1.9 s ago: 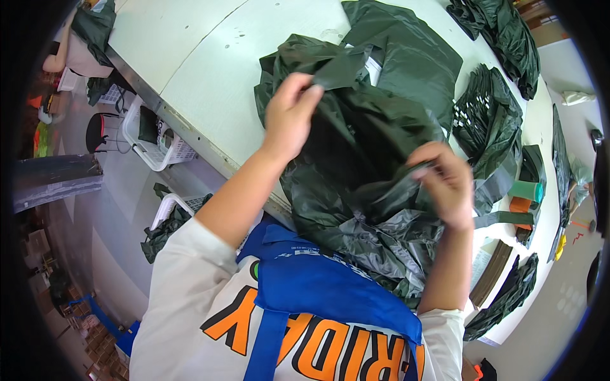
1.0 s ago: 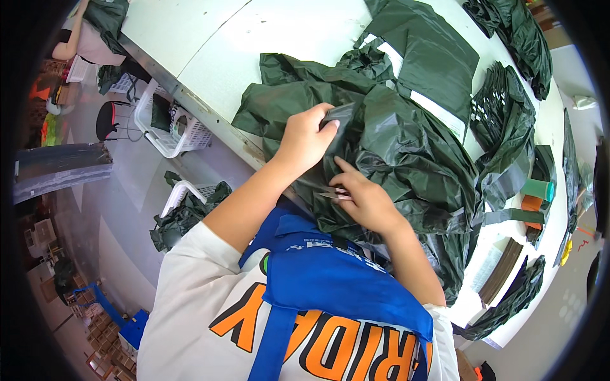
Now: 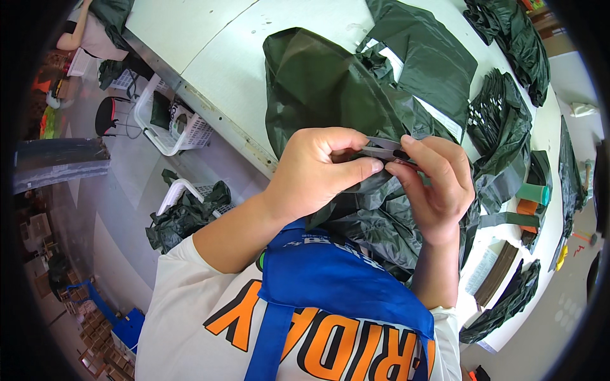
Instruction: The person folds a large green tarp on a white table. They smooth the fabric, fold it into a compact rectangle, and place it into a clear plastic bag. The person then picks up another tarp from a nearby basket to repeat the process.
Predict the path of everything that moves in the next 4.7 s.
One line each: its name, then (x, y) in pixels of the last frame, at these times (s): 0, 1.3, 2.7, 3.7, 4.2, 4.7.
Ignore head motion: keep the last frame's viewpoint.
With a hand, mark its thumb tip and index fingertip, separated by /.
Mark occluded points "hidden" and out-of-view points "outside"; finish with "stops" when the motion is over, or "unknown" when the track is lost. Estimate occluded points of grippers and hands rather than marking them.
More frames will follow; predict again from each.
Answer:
large dark green tarp-like raincoat: (362, 138) (308, 142) (318, 137) (368, 141) (335, 137) (354, 134)
small pink thread snips: (386, 150) (341, 120) (372, 121) hidden hidden (380, 149)
left hand: (372, 166)/(375, 161) (231, 151)/(237, 90) (272, 72)/(283, 58) (311, 101)/(312, 106) (245, 14)/outside (249, 149)/(257, 134)
right hand: (392, 164)/(408, 141) (333, 124)/(336, 108) (364, 122)/(364, 117) (516, 98)/(507, 86) (462, 57)/(443, 49) (378, 149)/(381, 140)

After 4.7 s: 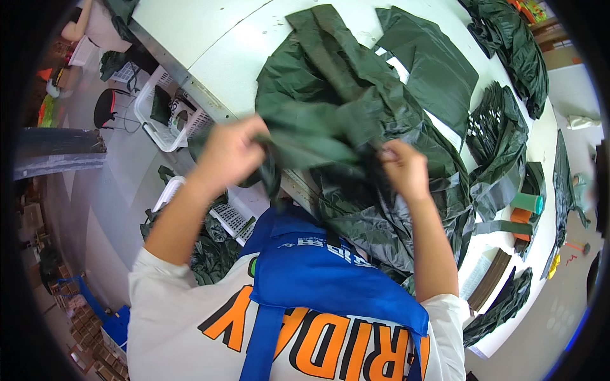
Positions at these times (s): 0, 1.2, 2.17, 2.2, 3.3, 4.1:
large dark green tarp-like raincoat: (362, 138) (350, 117) (347, 111) (346, 110) (329, 99) (329, 105)
small pink thread snips: (384, 154) (340, 136) (350, 135) (350, 134) (367, 92) (366, 104)
left hand: (258, 147)/(268, 134) (319, 131)/(311, 123) (316, 128)/(314, 126) (316, 128)/(313, 126) (343, 116)/(341, 111) (345, 139)/(341, 138)
right hand: (383, 154)/(386, 145) (342, 142)/(344, 134) (336, 141)/(337, 142) (336, 141)/(337, 143) (362, 110)/(366, 99) (362, 130)/(344, 105)

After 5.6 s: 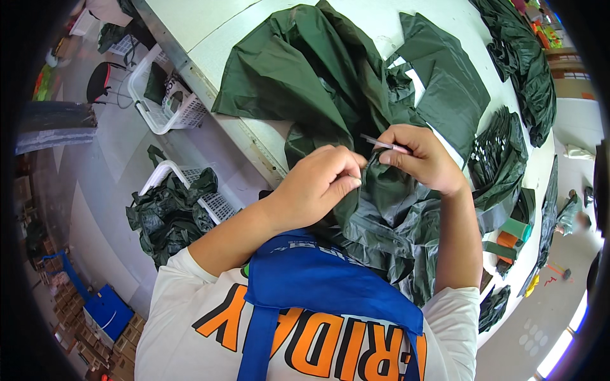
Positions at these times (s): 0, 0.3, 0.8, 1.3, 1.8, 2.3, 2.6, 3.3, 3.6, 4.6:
large dark green tarp-like raincoat: (353, 133) (355, 129) (356, 131) (352, 131) (352, 130) (357, 137) (357, 138) (367, 130) (374, 136) (402, 205)
small pink thread snips: (388, 146) (382, 154) (395, 158) (392, 138) (401, 145) (398, 152) (386, 165) (393, 166) (407, 171) (477, 228)
left hand: (355, 180)/(350, 174) (357, 170)/(351, 162) (352, 167)/(349, 163) (374, 178)/(363, 170) (367, 177)/(360, 173) (350, 171)/(347, 161) (354, 169)/(345, 156) (363, 179)/(359, 162) (373, 181)/(369, 165) (234, 16)/(246, 15)
right hand: (382, 161)/(383, 154) (375, 171)/(383, 163) (386, 179)/(369, 158) (385, 157)/(378, 148) (384, 168)/(374, 139) (384, 168)/(384, 166) (377, 180)/(384, 173) (383, 180)/(390, 174) (385, 180)/(390, 175) (468, 250)/(465, 251)

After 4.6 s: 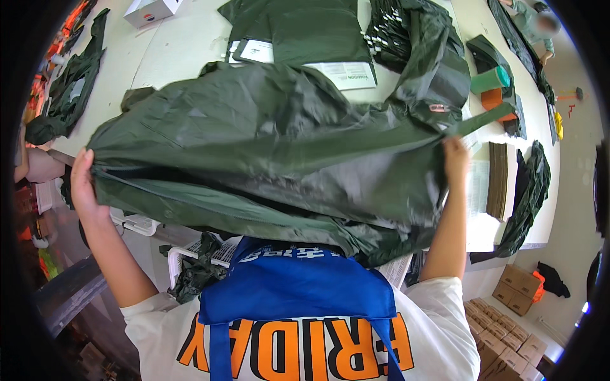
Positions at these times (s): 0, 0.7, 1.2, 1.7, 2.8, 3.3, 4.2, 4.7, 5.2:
large dark green tarp-like raincoat: (281, 157) (279, 155) (255, 150) (216, 163) (260, 135) (283, 147) (302, 142) (285, 149) (287, 157)
left hand: (87, 152)/(94, 143) (123, 107)/(124, 112) (141, 107)/(139, 117) (145, 117)/(154, 127) (67, 73)/(75, 65) (219, 106)/(219, 89) (311, 192)/(310, 184) (316, 192)/(312, 185) (245, 167)/(244, 161)
right hand: (446, 137)/(447, 141) (429, 213)/(452, 205) (329, 172)/(349, 148) (219, 156)/(217, 147) (427, 221)/(426, 223) (374, 225)/(382, 210) (377, 214)/(382, 211) (381, 214)/(385, 210) (330, 168)/(328, 158)

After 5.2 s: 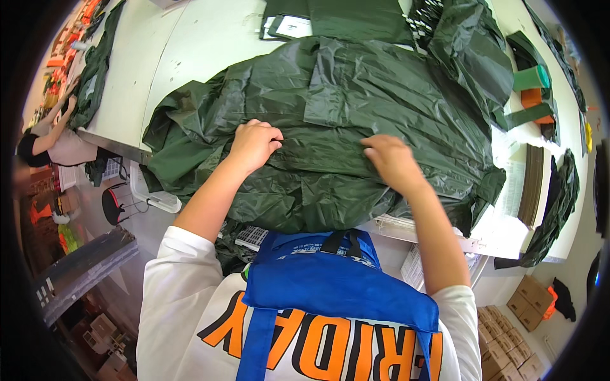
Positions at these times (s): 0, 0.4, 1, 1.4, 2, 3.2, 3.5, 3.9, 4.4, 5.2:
large dark green tarp-like raincoat: (324, 138) (315, 128) (312, 128) (274, 141) (240, 145) (240, 148) (300, 133) (296, 128) (323, 121) (309, 90)
left hand: (278, 145)/(277, 140) (278, 148)/(278, 142) (277, 153)/(274, 142) (210, 189)/(205, 179) (198, 141)/(203, 141) (228, 174)/(215, 187) (185, 158)/(216, 156) (127, 97)/(130, 97) (167, 118)/(152, 114) (166, 220)/(166, 217)
right hand: (370, 153)/(367, 142) (359, 160)/(362, 156) (359, 161)/(366, 157) (347, 146)/(348, 130) (228, 199)/(213, 193) (245, 172)/(242, 165) (354, 127)/(363, 101) (480, 71)/(483, 71) (530, 162)/(525, 154) (538, 155)/(538, 149)

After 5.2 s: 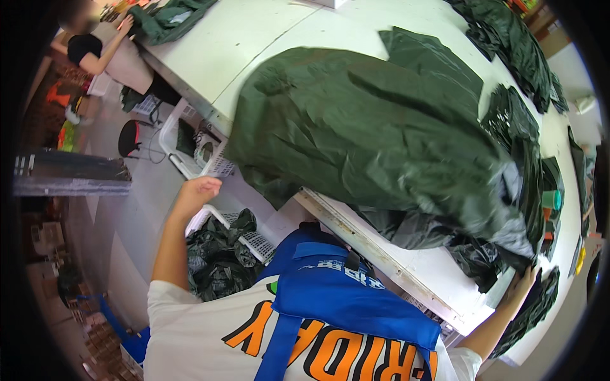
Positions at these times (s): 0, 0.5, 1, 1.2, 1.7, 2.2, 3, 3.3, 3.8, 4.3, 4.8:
large dark green tarp-like raincoat: (376, 143) (379, 152) (455, 99) (502, 120) (420, 57) (473, 92) (415, 161) (424, 166) (443, 181) (412, 174) (421, 174)
left hand: (217, 189)/(218, 186) (270, 89)/(262, 94) (158, 6)/(161, 4) outside unknown
right hand: (531, 264)/(533, 259) (524, 247)/(515, 244) unknown

